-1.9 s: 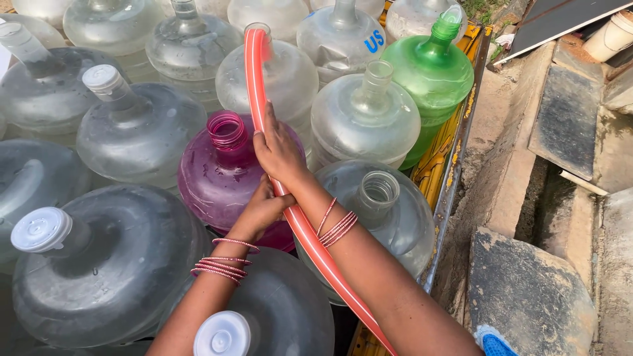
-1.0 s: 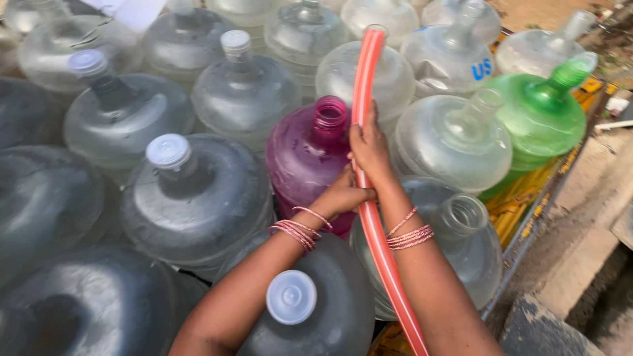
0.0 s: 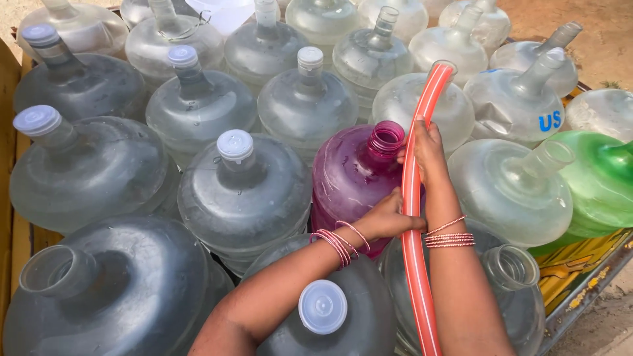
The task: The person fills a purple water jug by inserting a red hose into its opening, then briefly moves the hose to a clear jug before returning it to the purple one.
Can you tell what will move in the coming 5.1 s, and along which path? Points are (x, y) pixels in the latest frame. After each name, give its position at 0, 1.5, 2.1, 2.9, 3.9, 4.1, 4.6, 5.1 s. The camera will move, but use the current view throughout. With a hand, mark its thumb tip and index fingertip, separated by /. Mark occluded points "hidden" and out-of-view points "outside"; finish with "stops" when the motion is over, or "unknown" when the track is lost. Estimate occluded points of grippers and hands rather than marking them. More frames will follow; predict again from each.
left hand: (425, 224)/(412, 198) (427, 218)/(415, 190) (428, 217)/(415, 183) (428, 215)/(417, 184) (426, 212)/(414, 190) (425, 213)/(413, 188) (425, 213)/(414, 189) (421, 211)/(413, 182)
right hand: (422, 113)/(415, 124) (422, 111)/(413, 121) (422, 109)/(413, 119) (418, 110)/(412, 118) (418, 110)/(412, 112) (421, 109)/(413, 112) (418, 108)/(412, 112) (412, 103)/(412, 107)

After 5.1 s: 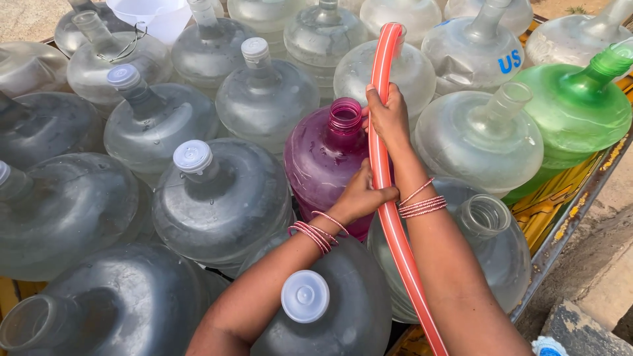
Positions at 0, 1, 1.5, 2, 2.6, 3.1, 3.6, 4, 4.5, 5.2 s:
left hand: (397, 191)/(386, 164) (396, 199)/(379, 175) (394, 197)/(381, 172) (393, 197)/(380, 174) (394, 197)/(380, 171) (392, 199)/(384, 170) (391, 200)/(383, 177) (390, 201)/(383, 179) (390, 205)/(387, 175) (392, 206)/(388, 169)
right hand: (370, 86)/(373, 89) (376, 86)/(375, 94) (364, 93)/(373, 98) (360, 101)/(372, 96) (362, 105)/(374, 99) (361, 106)/(371, 102) (364, 109)/(371, 110) (372, 111)/(372, 117) stops

